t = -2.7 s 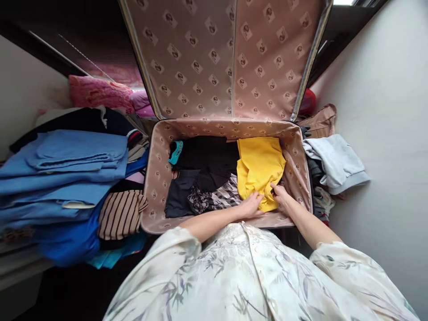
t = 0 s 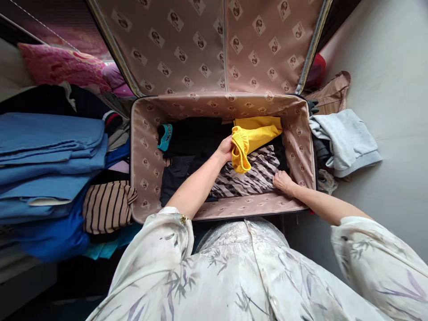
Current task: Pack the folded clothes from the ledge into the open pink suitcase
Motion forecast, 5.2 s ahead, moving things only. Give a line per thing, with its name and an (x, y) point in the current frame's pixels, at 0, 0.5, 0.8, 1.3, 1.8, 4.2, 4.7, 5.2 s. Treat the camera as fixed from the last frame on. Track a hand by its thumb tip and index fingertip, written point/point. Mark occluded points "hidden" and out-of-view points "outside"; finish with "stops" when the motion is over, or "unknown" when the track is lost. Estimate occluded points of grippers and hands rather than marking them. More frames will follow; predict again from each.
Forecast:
yellow garment: (253, 138) (258, 149) (260, 154) (260, 153) (264, 139) (263, 145) stops
black and white patterned garment: (247, 177) (216, 179) (217, 182) (216, 181) (216, 181) (238, 181) (249, 181) (257, 179)
right hand: (273, 185)/(273, 183) (287, 200)/(287, 202) (275, 186)/(271, 186) (277, 187)/(272, 186) (282, 136)/(284, 118) unknown

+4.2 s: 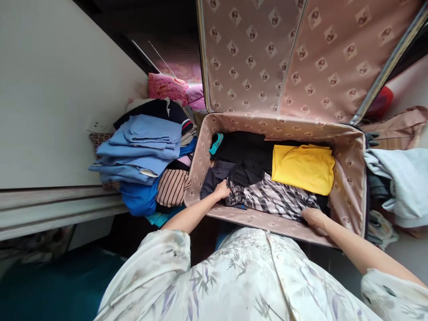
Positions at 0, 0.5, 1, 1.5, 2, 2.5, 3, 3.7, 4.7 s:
black and white patterned garment: (271, 196) (281, 199) (290, 200) (285, 200) (285, 200) (273, 199) (277, 199) (265, 195) (274, 197)
left hand: (233, 191)/(231, 183) (274, 213)/(277, 202) (259, 189)/(260, 182) (247, 191)/(250, 188) (255, 199)/(253, 197) (239, 196)/(240, 190) (241, 195)/(242, 194) (231, 193)/(232, 180) (250, 211)/(257, 211)

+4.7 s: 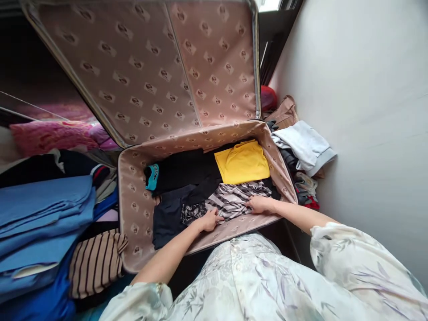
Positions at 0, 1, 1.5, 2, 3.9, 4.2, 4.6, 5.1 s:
black and white patterned garment: (231, 200) (207, 207) stops
light gray folded garment: (306, 146) (324, 119) (239, 178) (241, 151) (241, 154) stops
dark gray folded garment: (289, 159) (289, 159) (289, 159) (289, 159) (269, 173) (249, 194) (249, 193) (250, 189)
left hand: (217, 225)/(224, 221) (209, 204)/(214, 193) (230, 185)/(229, 173) (242, 169)/(239, 150) (251, 199)/(248, 177) (246, 201)/(239, 191) (242, 201)/(238, 188) (244, 196)/(237, 179)
right hand: (247, 204)/(244, 197) (348, 116)/(347, 119) (253, 158)/(251, 160) (246, 160)/(243, 147) (294, 164)/(280, 151) (251, 173)/(248, 164) (256, 188)/(256, 166) (267, 198)/(256, 181)

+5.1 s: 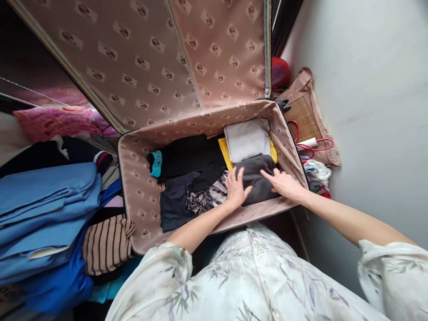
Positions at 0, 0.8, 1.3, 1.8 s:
left hand: (249, 186)/(243, 167) (265, 187)/(272, 170) (248, 208)/(254, 196) (126, 227)/(117, 209)
right hand: (274, 188)/(263, 170) (272, 182)/(270, 178) unknown

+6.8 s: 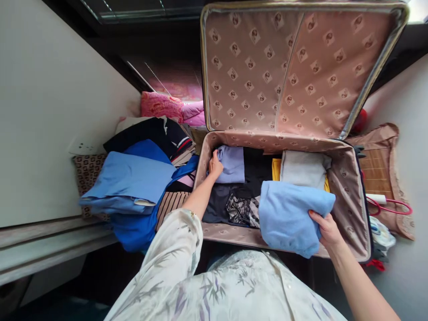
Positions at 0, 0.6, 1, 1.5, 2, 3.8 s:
light blue folded garment: (292, 217) (262, 167) (264, 167) stops
light blue folded garment: (127, 180) (127, 180) (127, 180) (127, 180) (135, 179) (228, 207)
left hand: (221, 161)/(216, 150) (238, 174)/(234, 158) (240, 173)/(236, 158) (230, 191)/(230, 177) (114, 183)/(105, 179) (216, 207)/(209, 189)
right hand: (307, 211)/(306, 205) (264, 169)/(270, 157) (253, 170)/(257, 160) (255, 171)/(259, 162) (169, 178)/(171, 173) (237, 197)/(242, 185)

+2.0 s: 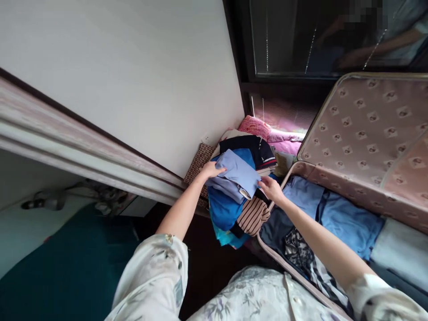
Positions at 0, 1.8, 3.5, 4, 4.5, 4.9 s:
light blue folded garment: (237, 173) (294, 237) (285, 235) stops
light blue folded garment: (227, 187) (227, 187) (236, 166) (282, 187) (348, 243) (336, 266)
left hand: (225, 169)/(218, 164) (278, 230)/(276, 210) (224, 171)/(230, 161) (251, 185)/(253, 177) (311, 227)/(309, 217) (320, 259)/(318, 249)
right hand: (258, 183)/(258, 180) (306, 233)/(312, 224) (276, 225)/(273, 216) (299, 218)/(277, 204) (367, 259)/(359, 240) (351, 281)/(350, 265)

